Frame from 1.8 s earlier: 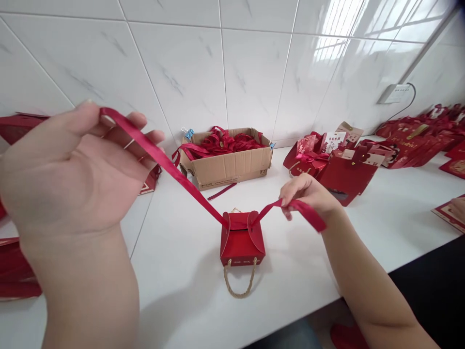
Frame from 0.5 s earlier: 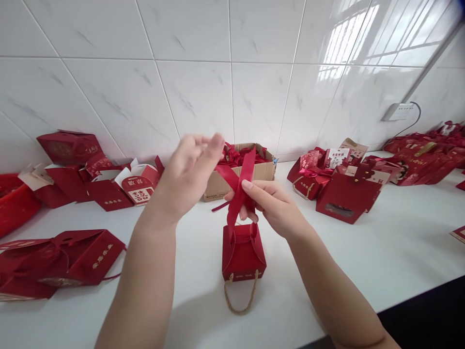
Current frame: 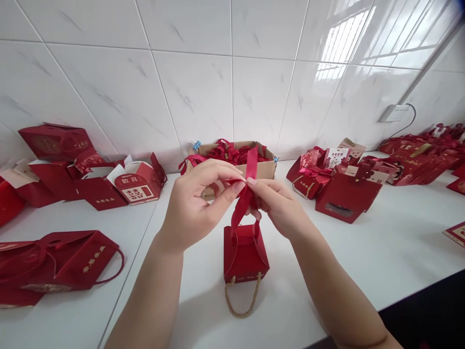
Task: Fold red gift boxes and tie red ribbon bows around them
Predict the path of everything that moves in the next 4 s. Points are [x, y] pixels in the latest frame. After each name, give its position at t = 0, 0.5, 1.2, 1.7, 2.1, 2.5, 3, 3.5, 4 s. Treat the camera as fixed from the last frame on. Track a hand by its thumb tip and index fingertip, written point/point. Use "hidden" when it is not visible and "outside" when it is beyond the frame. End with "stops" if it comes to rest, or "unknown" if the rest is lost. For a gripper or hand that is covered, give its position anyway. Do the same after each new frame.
red satin ribbon: [246, 192] [244, 202] [245, 204] [245, 200] [242, 196] [241, 204] [248, 215] [247, 218] [251, 223]
left hand: [244, 188]/[248, 186] [238, 205]/[244, 200] [246, 197]/[246, 211] [244, 196]/[240, 193] [239, 177]/[229, 176] [225, 159]/[220, 161] [199, 160]/[196, 159] [189, 171]/[184, 169] unknown
right hand: [247, 179]/[247, 208] [245, 190]/[252, 169] [258, 213]/[257, 216] [266, 204]/[263, 207] [265, 203]/[262, 209] [266, 206]/[261, 209] [276, 220]/[272, 223] [291, 224]/[287, 225] [293, 201]/[290, 203]

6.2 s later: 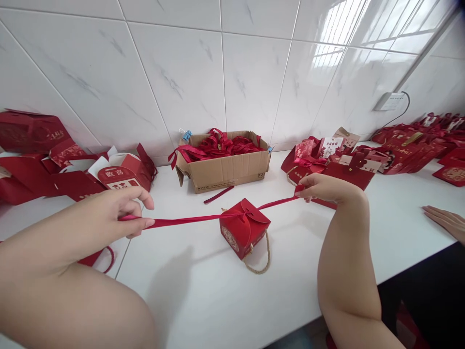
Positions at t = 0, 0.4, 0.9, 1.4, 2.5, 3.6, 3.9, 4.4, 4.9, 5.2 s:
small red gift box with rope handles: [244, 228] [244, 220] [244, 219] [246, 216] [248, 265] [249, 225] [249, 225] [252, 236] stops
red satin ribbon: [244, 211] [246, 205] [246, 204] [262, 200] [251, 238] [247, 212] [248, 218] [248, 218] [248, 218] [250, 222]
left hand: [157, 217]/[149, 211] [162, 213]/[157, 208] [169, 211]/[165, 204] [182, 158]/[170, 148] [215, 151]/[208, 145] [188, 192]/[187, 188] [239, 195]/[223, 212] [234, 212]/[233, 213] [238, 209]/[240, 208] [242, 222]/[240, 227]
right hand: [298, 197]/[302, 198] [302, 194]/[303, 194] [300, 194]/[301, 194] [287, 152]/[291, 160] [280, 170]/[287, 182] [288, 183]/[291, 177] [249, 185]/[255, 192] [246, 210]/[244, 207] [257, 200]/[255, 200] [259, 229]/[266, 226]

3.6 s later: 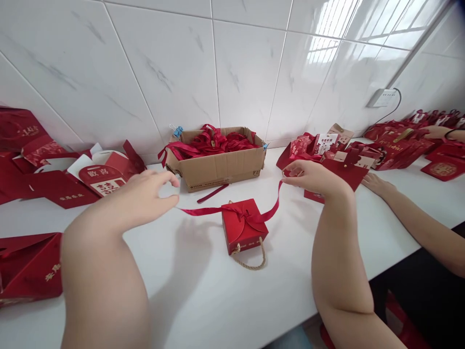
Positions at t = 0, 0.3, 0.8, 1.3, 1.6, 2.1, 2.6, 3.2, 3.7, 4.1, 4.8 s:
small red gift box with rope handles: [244, 225] [244, 225] [247, 237] [246, 232] [246, 235] [249, 236] [247, 235] stops
red satin ribbon: [241, 213] [243, 220] [243, 220] [243, 220] [244, 223] [247, 223] [246, 226] [249, 228] [252, 230] [250, 233] [250, 234]
left hand: [178, 192]/[177, 189] [233, 195]/[216, 213] [228, 212]/[227, 213] [232, 209]/[234, 209] [237, 224]/[235, 228] [238, 218]/[236, 228] [236, 223]/[228, 233] [236, 221]/[249, 227] [235, 224]/[251, 229] stops
right hand: [283, 181]/[286, 175] [244, 184]/[250, 191] [241, 210]/[238, 207] [252, 200]/[250, 199] [255, 229]/[262, 227] [254, 216]/[264, 220] [262, 228]/[269, 227] [265, 232]/[271, 233] [269, 240]/[272, 243] [277, 252]/[273, 258] [264, 231]/[277, 242]

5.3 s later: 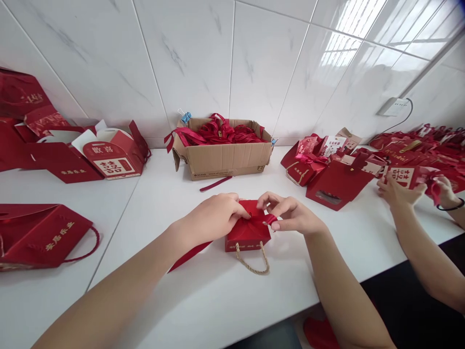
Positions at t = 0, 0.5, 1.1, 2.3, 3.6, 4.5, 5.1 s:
red satin ribbon: [253, 218] [251, 210] [246, 206] [248, 204] [244, 206] [252, 198] [253, 200]
left hand: [237, 214]/[253, 225] [239, 213]/[250, 224] [251, 205]/[246, 202] [249, 191]/[249, 198] [236, 209]/[218, 215] [260, 186]/[255, 184] [251, 203]/[245, 207]
right hand: [271, 230]/[270, 227] [255, 207]/[247, 206] [247, 212]/[245, 206] [247, 209]/[244, 205] [249, 210]/[243, 214] [248, 206]/[248, 211] [249, 206]/[258, 204]

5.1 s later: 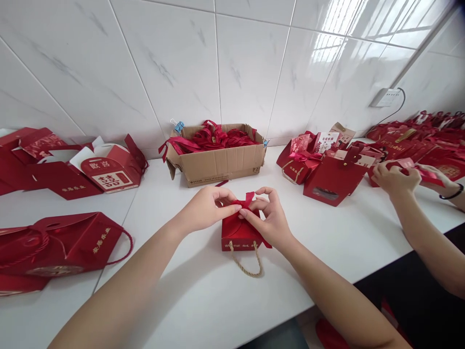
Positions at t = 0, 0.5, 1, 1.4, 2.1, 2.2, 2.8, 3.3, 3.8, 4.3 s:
left hand: [242, 206]/[238, 211] [242, 206]/[240, 208] [244, 208]/[245, 211] [244, 215]/[247, 207] [242, 206]/[241, 209] [243, 206]/[241, 210] [244, 206]/[245, 207] [248, 209]/[249, 208] [243, 206]/[244, 210] [240, 207]/[241, 211]
right hand: [242, 210]/[251, 207] [245, 210]/[251, 204] [245, 211]/[241, 213] [247, 210]/[244, 217] [249, 206]/[248, 213] [250, 206]/[249, 214] [249, 204]/[249, 215] [250, 200]/[247, 212] [255, 199]/[252, 207] [258, 202]/[256, 200]

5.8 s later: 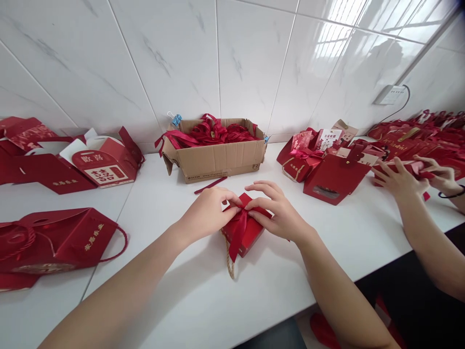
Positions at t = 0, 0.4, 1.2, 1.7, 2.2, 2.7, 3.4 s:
small red gift box with rope handles: [243, 226] [243, 226] [243, 225] [243, 225] [239, 232] stops
red satin ribbon: [243, 210] [245, 209] [245, 213] [244, 212] [241, 215] [242, 216] [238, 220]
left hand: [238, 206]/[244, 210] [239, 206]/[239, 212] [234, 211]/[226, 213] [230, 208]/[224, 211] [232, 202]/[228, 204] [235, 203]/[231, 193] [225, 238]/[229, 231]
right hand: [254, 210]/[246, 210] [258, 204]/[254, 205] [267, 210]/[266, 213] [269, 211]/[269, 214] [262, 211]/[261, 213] [264, 214]/[261, 216] [246, 218]/[247, 223]

